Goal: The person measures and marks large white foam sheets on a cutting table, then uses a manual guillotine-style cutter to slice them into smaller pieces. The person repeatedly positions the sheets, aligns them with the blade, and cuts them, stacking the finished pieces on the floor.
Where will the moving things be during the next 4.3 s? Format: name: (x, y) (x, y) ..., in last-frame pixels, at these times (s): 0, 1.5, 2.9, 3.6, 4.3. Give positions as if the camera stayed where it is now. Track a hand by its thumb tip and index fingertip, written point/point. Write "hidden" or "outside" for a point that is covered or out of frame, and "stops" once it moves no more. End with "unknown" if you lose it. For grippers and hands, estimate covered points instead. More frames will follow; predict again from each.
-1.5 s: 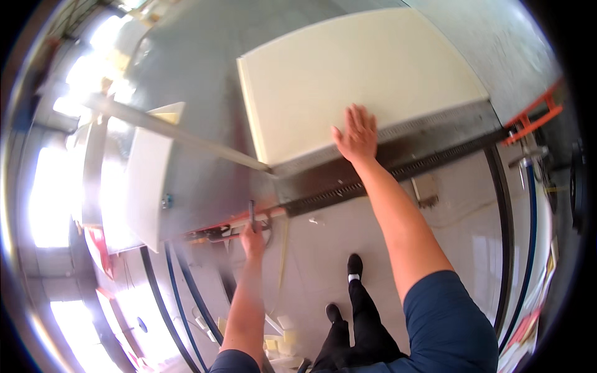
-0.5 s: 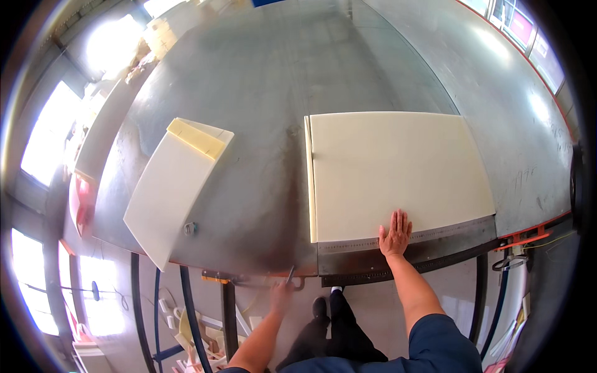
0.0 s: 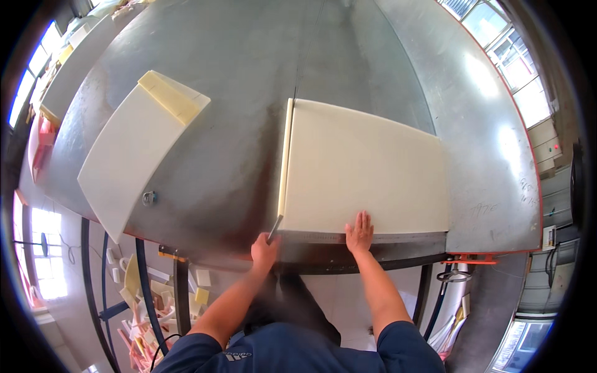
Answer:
cream foam sheet: (366, 171) (368, 157) stops
black marker pen: (274, 229) hidden (442, 183) (411, 170) (314, 242)
left hand: (277, 238)/(270, 238) (176, 255)/(181, 249) (325, 209)/(314, 210) (370, 188)/(366, 189) (310, 252)/(301, 253)
right hand: (347, 226)/(361, 212) (237, 222)/(245, 214) (441, 183)/(441, 184) (419, 164)/(415, 169) (316, 231)/(315, 233)

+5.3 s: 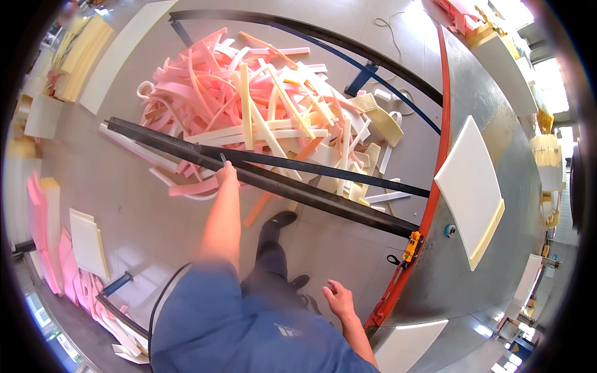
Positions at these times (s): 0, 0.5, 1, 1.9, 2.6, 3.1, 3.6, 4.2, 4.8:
cream foam sheet: (410, 345) (410, 345) (410, 345) outside (383, 352) outside outside outside outside
left hand: (228, 161)/(232, 168) (275, 180)/(267, 186) (357, 268)/(356, 262) (403, 322)/(407, 311) (406, 309)/(406, 299) (406, 307)/(405, 295) (405, 307)/(404, 295) (405, 310)/(404, 298) (396, 310)/(396, 300)
right hand: (326, 290)/(331, 283) (326, 302)/(329, 299) (299, 345)/(294, 344) outside outside outside outside outside outside

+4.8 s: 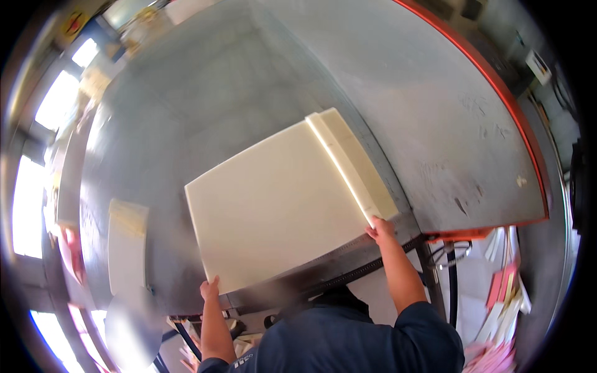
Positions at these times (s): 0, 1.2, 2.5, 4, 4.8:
cream foam sheet: (282, 200) (202, 195) (202, 195) (362, 160) (150, 335)
white foam sheet: (128, 256) (121, 259) (281, 201) (271, 205) outside
yellow foam strip: (129, 216) (119, 215) (349, 167) (337, 166) outside
cream foam strip: (345, 168) (163, 218) hidden hidden hidden
left hand: (219, 277)/(215, 283) (157, 278)/(148, 280) (212, 252)/(210, 247) (212, 251)/(209, 250) outside
right hand: (374, 217)/(374, 220) (146, 208)/(157, 208) (372, 213)/(377, 212) (379, 181)/(386, 177) (201, 338)/(193, 331)

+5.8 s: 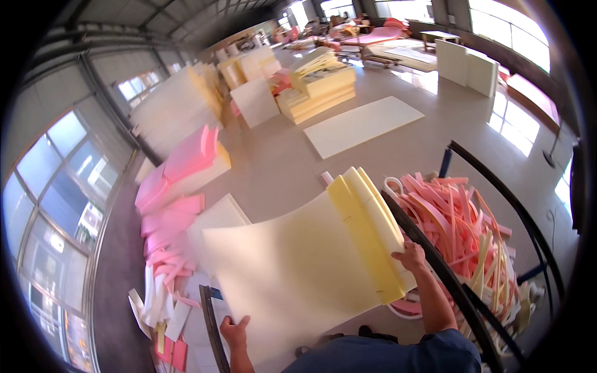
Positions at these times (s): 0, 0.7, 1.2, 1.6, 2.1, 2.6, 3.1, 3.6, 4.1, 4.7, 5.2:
cream foam sheet: (384, 213) (330, 140) (304, 111) (295, 93) (299, 80) (299, 64) (305, 45) (303, 54) (302, 62) (302, 62) hidden
white foam sheet: (298, 266) (271, 164) (260, 127) (258, 106) (266, 85) (270, 70) (280, 55) (300, 49) (304, 56) (291, 57) hidden
yellow foam strip: (367, 238) (303, 138) (284, 106) (276, 89) (280, 73) (278, 59) (285, 45) (304, 37) (310, 42) (298, 45) hidden
left hand: (247, 318)/(240, 321) (244, 205)/(236, 209) (237, 158)/(232, 161) (238, 133)/(234, 134) (245, 103)/(243, 106) (251, 88)/(249, 89) (264, 73)/(264, 75) (285, 65)/(285, 67) (289, 78)/(289, 81) (265, 114)/(265, 117) (263, 121)/(265, 124)
right hand: (394, 256)/(403, 251) (337, 166)/(346, 165) (310, 126)/(315, 125) (298, 105)/(303, 105) (299, 88)/(303, 88) (299, 72)/(302, 71) (307, 53)/(310, 52) (324, 41)/(327, 39) (321, 51)/(323, 46) (269, 87)/(268, 86) (262, 120)/(261, 122)

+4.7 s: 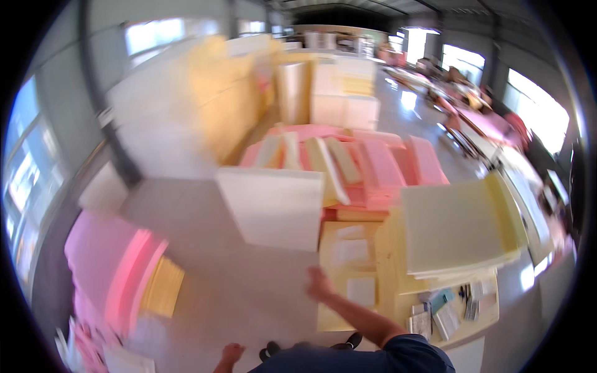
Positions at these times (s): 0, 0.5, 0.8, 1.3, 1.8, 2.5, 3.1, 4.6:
left hand: (247, 348)/(244, 348) outside outside outside unknown
right hand: (311, 288)/(314, 273) (241, 333)/(240, 327) (221, 344)/(222, 339) outside outside unknown

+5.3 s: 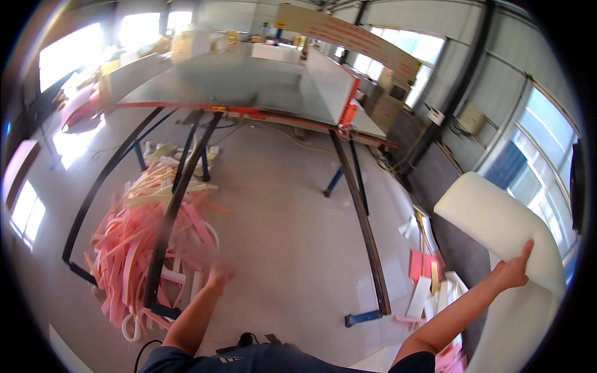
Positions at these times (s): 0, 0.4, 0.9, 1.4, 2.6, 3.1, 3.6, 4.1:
off-white square foam sheet: (508, 238) (442, 150) (365, 79) (328, 63) (288, 103) (287, 80) (242, 70) (201, 101)
off-white square foam sheet: (467, 359) (431, 165) (342, 65) (324, 48) (263, 83) (255, 53) stops
left hand: (232, 265)/(234, 267) (230, 215)/(231, 220) (193, 187)/(194, 190) (210, 139)/(211, 142) (216, 107)/(212, 104) (206, 106)/(203, 101) (217, 67)/(214, 67) (174, 100)/(173, 103)
right hand: (531, 238)/(529, 245) (458, 139)/(461, 147) (375, 61)/(378, 63) (334, 32)/(339, 33) (284, 101)/(285, 104) (286, 70)/(286, 70) (228, 66)/(229, 68) (240, 102)/(240, 105)

